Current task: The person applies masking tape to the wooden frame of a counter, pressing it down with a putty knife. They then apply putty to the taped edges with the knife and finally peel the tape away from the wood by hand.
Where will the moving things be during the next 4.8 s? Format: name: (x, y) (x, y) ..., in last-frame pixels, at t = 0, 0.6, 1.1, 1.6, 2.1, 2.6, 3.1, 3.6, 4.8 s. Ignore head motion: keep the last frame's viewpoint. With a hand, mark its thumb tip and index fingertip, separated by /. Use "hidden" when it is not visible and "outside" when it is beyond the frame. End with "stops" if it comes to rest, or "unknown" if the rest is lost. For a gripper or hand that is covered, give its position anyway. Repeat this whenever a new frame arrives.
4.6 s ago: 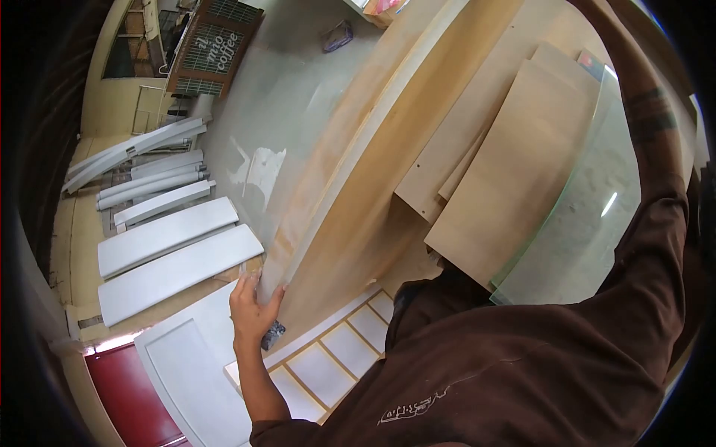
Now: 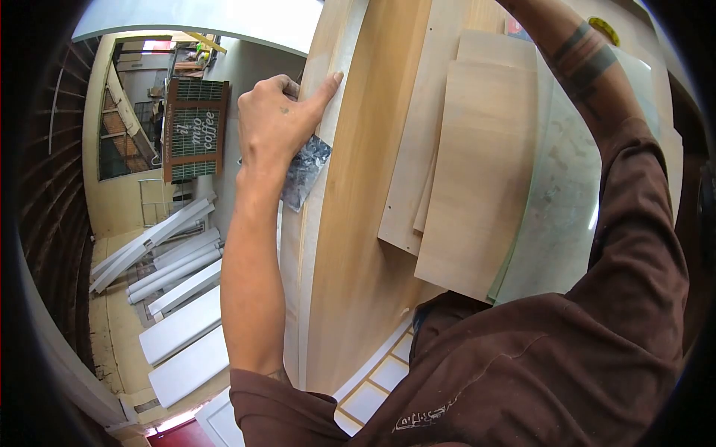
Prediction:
metal putty knife blade: hidden hidden (316, 104) (322, 67) (309, 58) (317, 51) (312, 41) (327, 60) (303, 55)

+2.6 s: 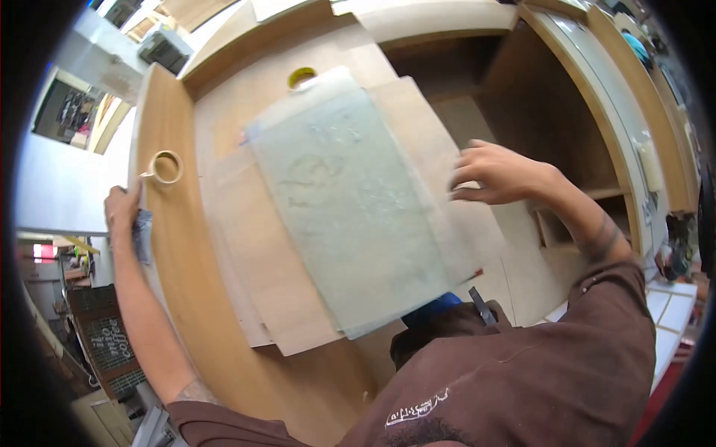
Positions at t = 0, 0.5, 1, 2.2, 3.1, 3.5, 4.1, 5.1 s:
metal putty knife blade: (142, 235) (137, 229) (148, 239) (133, 242) (167, 222) (166, 219) stops
cream masking tape roll: (166, 168) (166, 168) (166, 168) (166, 168) (156, 154) (147, 105) (159, 55) (155, 60)
left hand: (140, 176)/(123, 194) (139, 178)/(119, 194) (134, 189)/(125, 208) (141, 189)/(137, 201) (139, 195)/(125, 202) stops
right hand: (458, 193)/(461, 186) (559, 251)/(558, 248) (591, 197)/(594, 202) (196, 182)/(184, 186) (174, 160)/(167, 163) (156, 111)/(155, 116) (161, 63)/(162, 62) (155, 68)/(161, 62)

